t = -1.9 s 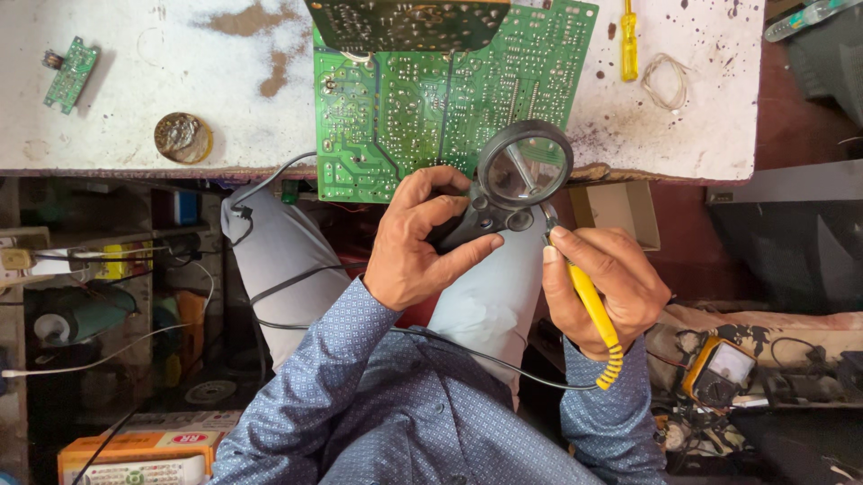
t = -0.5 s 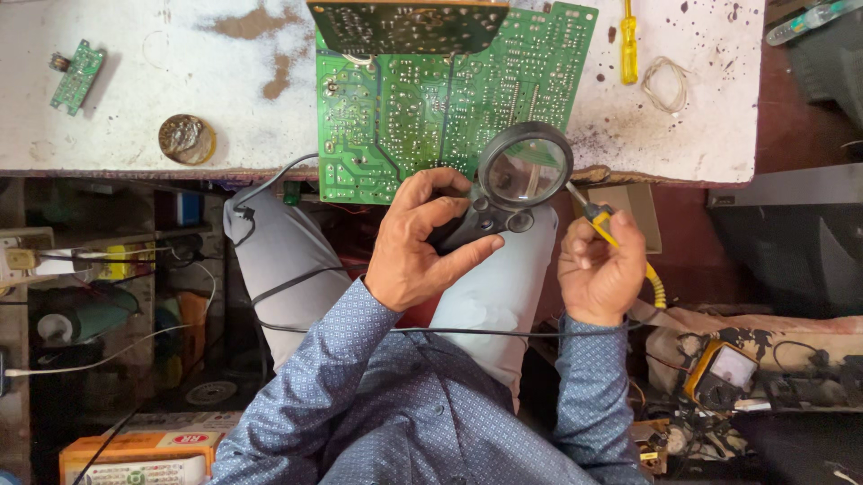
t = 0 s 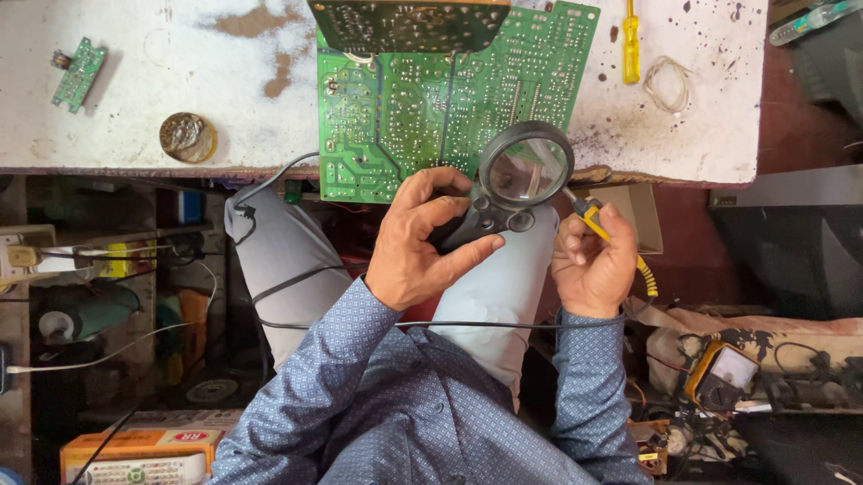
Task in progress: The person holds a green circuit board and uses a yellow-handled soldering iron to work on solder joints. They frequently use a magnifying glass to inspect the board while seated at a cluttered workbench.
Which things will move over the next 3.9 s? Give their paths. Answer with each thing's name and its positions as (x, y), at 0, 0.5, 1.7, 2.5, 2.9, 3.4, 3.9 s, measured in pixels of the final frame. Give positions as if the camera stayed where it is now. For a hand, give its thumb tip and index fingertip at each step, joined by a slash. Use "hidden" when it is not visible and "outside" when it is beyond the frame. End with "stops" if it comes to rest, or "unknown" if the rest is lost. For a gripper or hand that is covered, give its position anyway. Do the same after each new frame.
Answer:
right hand: (612, 210)/(588, 225) (616, 210)/(592, 224) (622, 202)/(606, 210) (624, 202)/(612, 209) stops

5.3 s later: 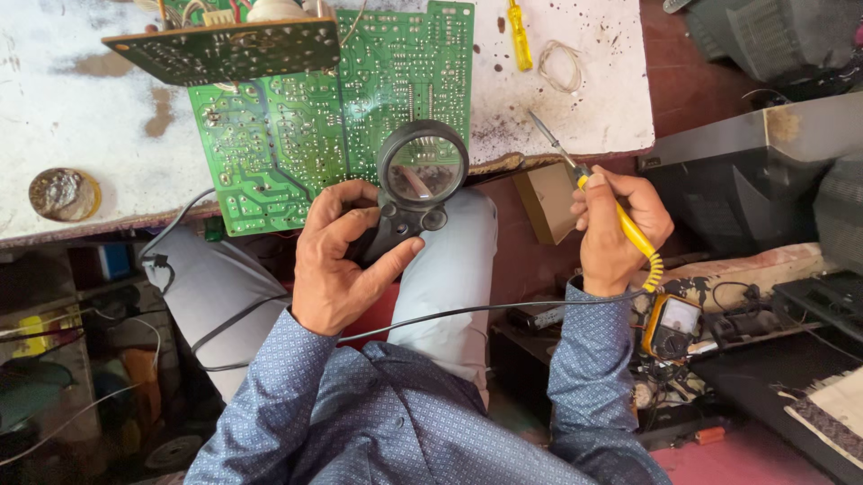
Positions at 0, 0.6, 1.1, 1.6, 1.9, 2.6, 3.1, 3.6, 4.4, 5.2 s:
yellow-handled soldering iron: (593, 190) (589, 185) (546, 212) (526, 202) (526, 201) stops
right hand: (597, 177)/(594, 174) (591, 170)/(590, 169) (566, 205)/(557, 205) (539, 193)/(532, 201) (540, 187)/(534, 197) (541, 185)/(534, 194) stops

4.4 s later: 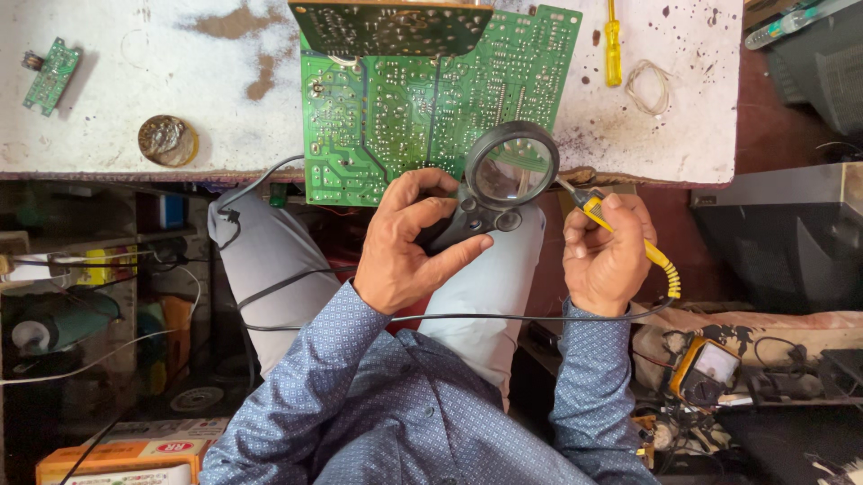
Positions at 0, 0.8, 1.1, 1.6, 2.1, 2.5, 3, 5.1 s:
black magnifying glass: (496, 189) (496, 188) (497, 188) (499, 184) (504, 182) (504, 182) (503, 182) (397, 305)
left hand: (483, 248)/(458, 213) (482, 247)/(458, 212) (483, 247)/(458, 212) (487, 245)/(461, 211) (492, 241)/(468, 207) (491, 242)/(469, 208) (492, 242)/(468, 208) (416, 315)/(406, 291)

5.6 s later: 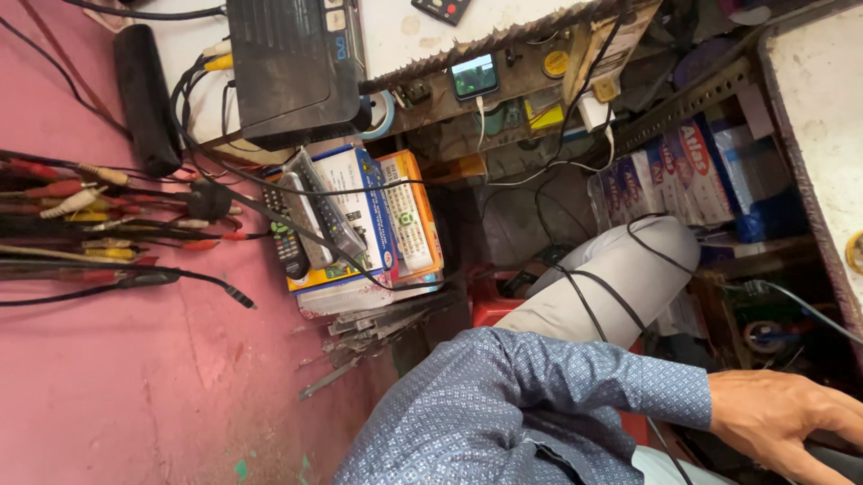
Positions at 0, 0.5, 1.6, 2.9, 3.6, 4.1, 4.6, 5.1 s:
black magnifying glass: (836, 466) outside outside outside outside outside outside outside

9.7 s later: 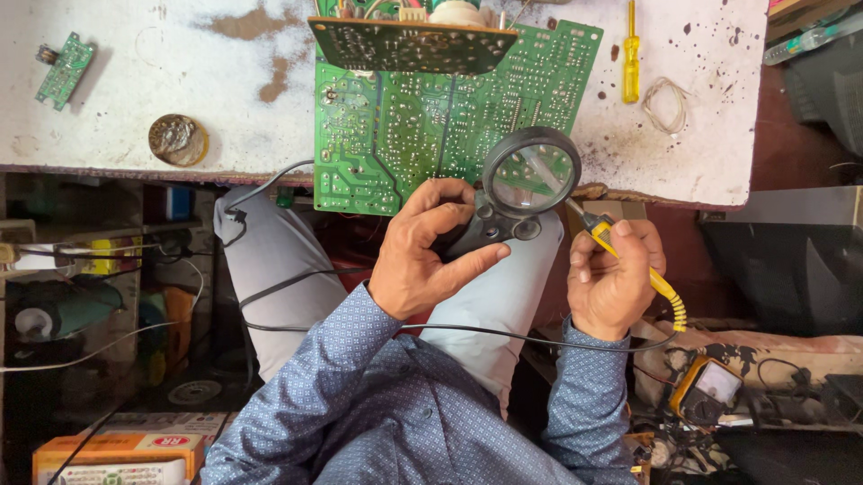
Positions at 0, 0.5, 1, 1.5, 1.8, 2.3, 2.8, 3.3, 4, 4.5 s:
yellow-handled soldering iron: (604, 234) (610, 231) (608, 225) (609, 224) stops
right hand: (627, 227)/(616, 234) (635, 224)/(623, 229) (632, 218)/(620, 224) (632, 217)/(623, 223) stops

